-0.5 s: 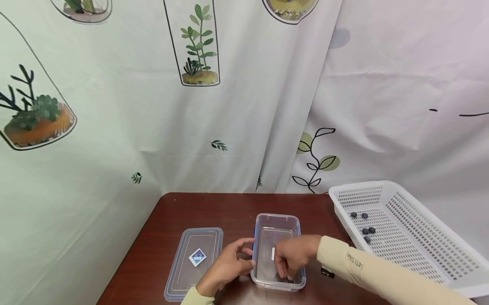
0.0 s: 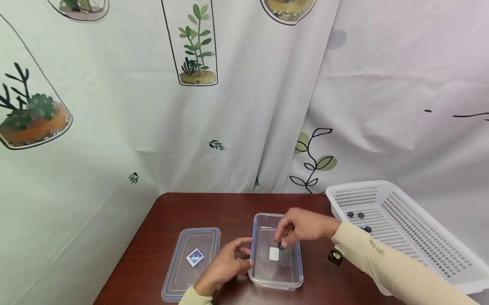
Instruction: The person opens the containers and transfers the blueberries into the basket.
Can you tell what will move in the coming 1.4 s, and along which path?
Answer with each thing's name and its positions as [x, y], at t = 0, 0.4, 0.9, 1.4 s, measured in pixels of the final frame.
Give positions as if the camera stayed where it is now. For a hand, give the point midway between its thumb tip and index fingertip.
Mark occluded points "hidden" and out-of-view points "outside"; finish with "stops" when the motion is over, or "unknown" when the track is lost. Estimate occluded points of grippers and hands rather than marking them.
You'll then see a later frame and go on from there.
blueberry: [281, 246] [297, 225] [343, 207] [369, 212]
right hand: [277, 248] [294, 224] [344, 206] [369, 211]

